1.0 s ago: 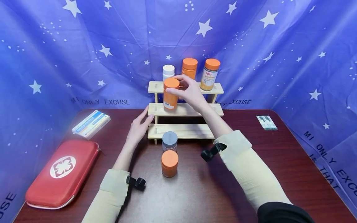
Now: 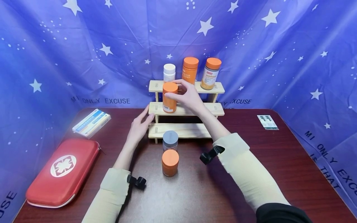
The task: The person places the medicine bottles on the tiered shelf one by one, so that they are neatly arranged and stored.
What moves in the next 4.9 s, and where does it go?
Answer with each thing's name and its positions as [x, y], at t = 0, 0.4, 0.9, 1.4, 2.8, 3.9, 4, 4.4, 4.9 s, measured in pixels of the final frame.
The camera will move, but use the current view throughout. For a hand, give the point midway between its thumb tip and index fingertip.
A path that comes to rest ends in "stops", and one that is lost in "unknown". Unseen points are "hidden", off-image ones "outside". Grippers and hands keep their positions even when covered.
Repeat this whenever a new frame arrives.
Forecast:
gray-capped medicine bottle: [170, 141] [170, 141] [170, 141] [170, 141] [170, 141] [171, 141] [171, 141] [174, 140] [181, 136]
right hand: [170, 89] [170, 90] [178, 95] [189, 114] [173, 139] [173, 139] [173, 139] [176, 137] [185, 130]

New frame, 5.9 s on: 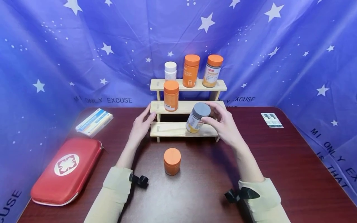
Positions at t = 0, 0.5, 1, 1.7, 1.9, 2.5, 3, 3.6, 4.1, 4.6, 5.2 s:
gray-capped medicine bottle: [198, 118] [197, 104] [193, 97] stops
right hand: [204, 110] [202, 95] [197, 87] [195, 86] [195, 87] [196, 87] [206, 93] [204, 117] [189, 132] [177, 149] [172, 161]

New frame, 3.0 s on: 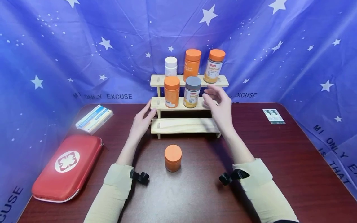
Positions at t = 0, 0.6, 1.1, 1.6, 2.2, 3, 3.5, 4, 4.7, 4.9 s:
orange medicine bottle: [173, 158] [173, 158] [173, 158] [173, 158] [173, 159] [173, 158] [185, 145] [202, 131] [220, 118] [221, 112]
right hand: [207, 89] [206, 114] [190, 129] [178, 146] [173, 158] [174, 158] [186, 144] [205, 128] [226, 113] [226, 106]

